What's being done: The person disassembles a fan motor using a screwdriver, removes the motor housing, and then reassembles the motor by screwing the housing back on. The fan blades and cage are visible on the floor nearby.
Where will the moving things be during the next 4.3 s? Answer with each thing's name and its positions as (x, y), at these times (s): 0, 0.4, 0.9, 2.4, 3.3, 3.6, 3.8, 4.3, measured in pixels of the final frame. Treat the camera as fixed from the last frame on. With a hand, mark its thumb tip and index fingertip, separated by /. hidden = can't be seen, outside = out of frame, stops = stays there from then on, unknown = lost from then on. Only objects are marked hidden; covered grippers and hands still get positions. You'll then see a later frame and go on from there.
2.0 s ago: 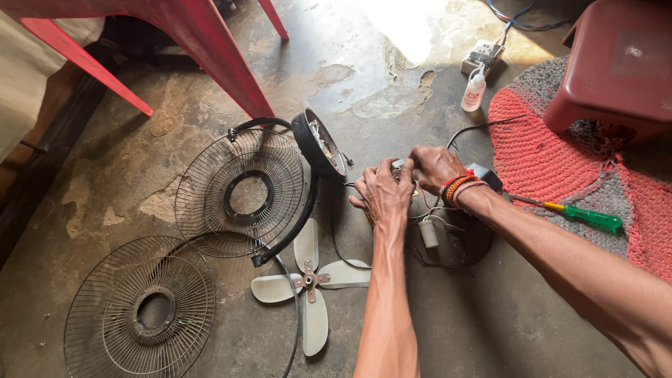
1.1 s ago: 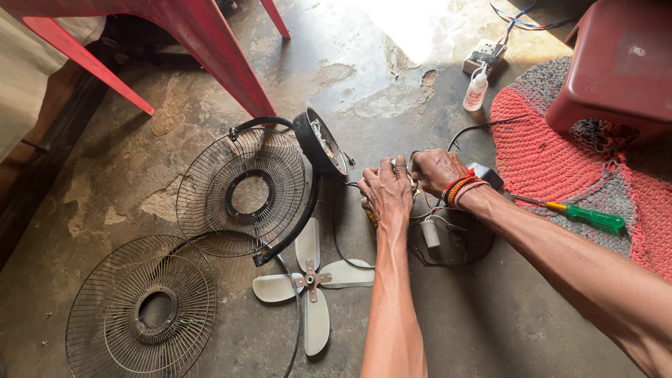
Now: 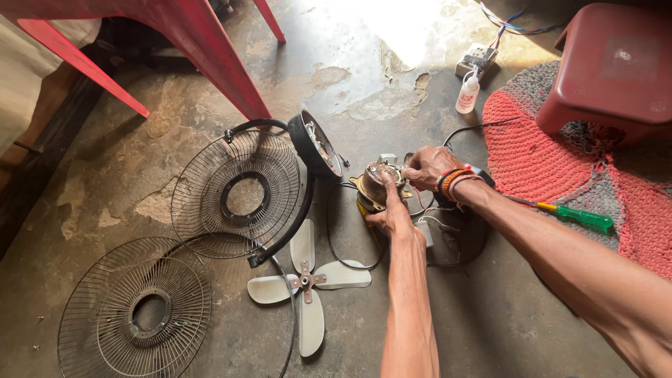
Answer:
metal fan motor with wires: (381, 184) (379, 182) (378, 182) (378, 181) (374, 181) (378, 175) (379, 172) (379, 169)
left hand: (389, 173)/(368, 219) (383, 174)/(366, 219) (386, 178)/(388, 202) (388, 176)/(387, 200) (395, 180)/(359, 210) (399, 177)/(360, 199) stops

